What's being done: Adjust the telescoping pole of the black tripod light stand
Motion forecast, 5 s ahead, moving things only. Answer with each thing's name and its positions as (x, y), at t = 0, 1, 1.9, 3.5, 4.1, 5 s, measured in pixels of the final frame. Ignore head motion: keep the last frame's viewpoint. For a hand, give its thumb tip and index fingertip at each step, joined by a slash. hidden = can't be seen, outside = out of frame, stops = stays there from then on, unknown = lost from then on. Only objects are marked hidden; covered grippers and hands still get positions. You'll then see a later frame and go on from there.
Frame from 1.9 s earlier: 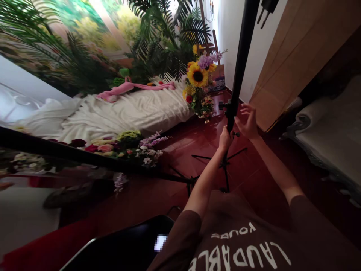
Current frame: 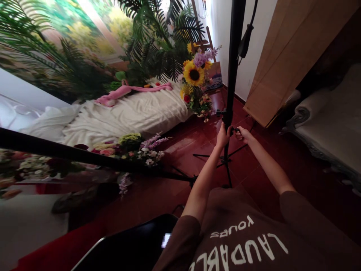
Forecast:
black tripod light stand: (144, 171) (131, 162) (135, 159) (118, 161) (127, 160) (124, 163)
left hand: (231, 126)/(228, 123) (137, 171)/(144, 165) (144, 166)/(145, 163) stops
right hand: (236, 127)/(236, 132) (174, 159)/(172, 169) unknown

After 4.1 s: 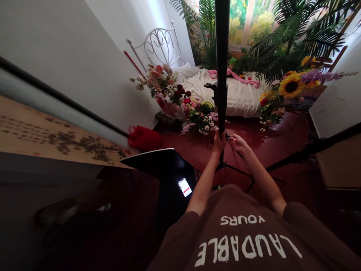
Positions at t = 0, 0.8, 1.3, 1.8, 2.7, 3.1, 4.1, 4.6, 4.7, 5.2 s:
black tripod light stand: (310, 149) (310, 149) (310, 149) (310, 149) (312, 144) (319, 143) (318, 144) (314, 144) stops
black tripod light stand: (222, 120) (222, 121) (225, 129) stops
left hand: (224, 132)/(222, 130) (224, 132)/(223, 129) (237, 150)/(230, 144) (301, 157)/(300, 148) (304, 157)/(301, 152) (305, 158)/(303, 151) (311, 153)/(301, 151) stops
right hand: (228, 131)/(228, 133) (232, 131)/(230, 141) (252, 152)/(249, 156) (315, 159)/(303, 163) (303, 155)/(308, 151) (319, 128)/(313, 135) (323, 135)/(326, 132) (310, 158)/(306, 167) (310, 158)/(306, 167) (304, 162)/(311, 166)

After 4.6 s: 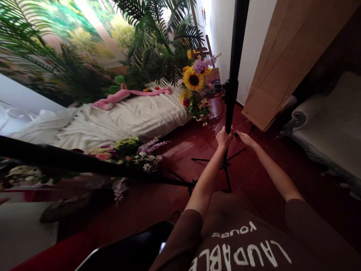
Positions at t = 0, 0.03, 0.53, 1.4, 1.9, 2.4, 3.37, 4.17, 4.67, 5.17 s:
black tripod light stand: (144, 176) (144, 176) (144, 176) (144, 176) (120, 165) (118, 165) (97, 175) (129, 166) stops
left hand: (232, 127)/(228, 129) (232, 127)/(228, 129) (233, 127)/(229, 129) (124, 186)/(128, 179) (128, 167)/(148, 167) (132, 165)/(151, 166) unknown
right hand: (234, 131)/(237, 139) (234, 130)/(237, 138) (234, 135)/(239, 135) (181, 166)/(184, 165) (155, 167)/(166, 168) (154, 177)/(164, 170) (68, 180)/(68, 159) (152, 170)/(160, 165) (161, 166)/(163, 173) (158, 163)/(162, 173)

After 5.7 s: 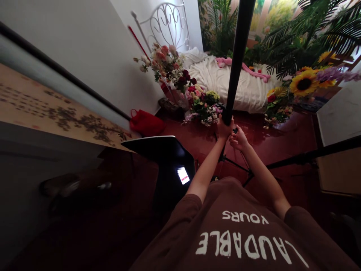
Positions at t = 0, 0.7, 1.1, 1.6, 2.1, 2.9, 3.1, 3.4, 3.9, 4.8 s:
black tripod light stand: (316, 154) (316, 154) (316, 154) (316, 154) (324, 146) (319, 146) (317, 147) (318, 147) (332, 149) (318, 148)
black tripod light stand: (227, 116) (227, 116) (227, 115) (224, 126) stops
left hand: (233, 114)/(227, 113) (233, 114)/(227, 111) (231, 118)/(226, 117) (236, 143)/(225, 138) (320, 162)/(313, 153) (310, 155)/(305, 154) (310, 156)/(306, 155) (310, 156)/(306, 155) (313, 156)/(308, 156) (313, 161)/(309, 150)
right hand: (236, 126)/(235, 134) (233, 125)/(237, 133) (244, 135)/(237, 136) (289, 166)/(286, 164) (314, 159)/(313, 170) (304, 165)/(304, 165) (308, 166)/(304, 162) (313, 164)/(340, 151) (355, 116)/outside (313, 159)/(334, 148)

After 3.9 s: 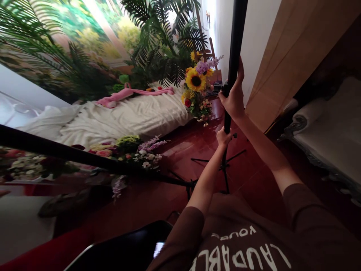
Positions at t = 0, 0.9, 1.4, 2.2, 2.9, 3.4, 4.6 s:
black tripod light stand: (144, 172) (144, 172) (144, 172) (144, 172) (130, 164) (131, 165) (112, 165)
left hand: (230, 129)/(229, 130) (233, 132)/(226, 126) (233, 131)/(227, 126) (218, 163)/(214, 162) (149, 168)/(141, 168) (147, 170)/(143, 168) (140, 168)/(138, 165)
right hand: (214, 94)/(227, 64) (228, 133)/(230, 117) (234, 135)/(235, 128) unknown

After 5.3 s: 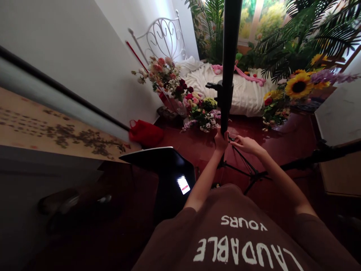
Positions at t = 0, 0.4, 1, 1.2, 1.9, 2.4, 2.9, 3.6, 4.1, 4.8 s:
black tripod light stand: (319, 156) (319, 156) (319, 156) (319, 156) (323, 152) (322, 153) (322, 153) (334, 153) (326, 153) (326, 153)
black tripod light stand: (225, 120) (225, 120) (225, 130) stops
left hand: (228, 130)/(224, 127) (227, 130)/(225, 128) (223, 147)/(221, 143) (236, 161)/(233, 158) (314, 164)/(308, 160) (312, 164)/(309, 158) (307, 163)/(308, 156) (310, 162)/(308, 161) stops
right hand: (230, 144)/(235, 143) (232, 136)/(234, 142) (243, 155)/(239, 157) (259, 169)/(256, 169) (312, 167)/(313, 174) (307, 169)/(312, 173) (307, 157)/(311, 157) (360, 119)/(348, 128) (311, 172)/(316, 166) (316, 166)/(307, 172)

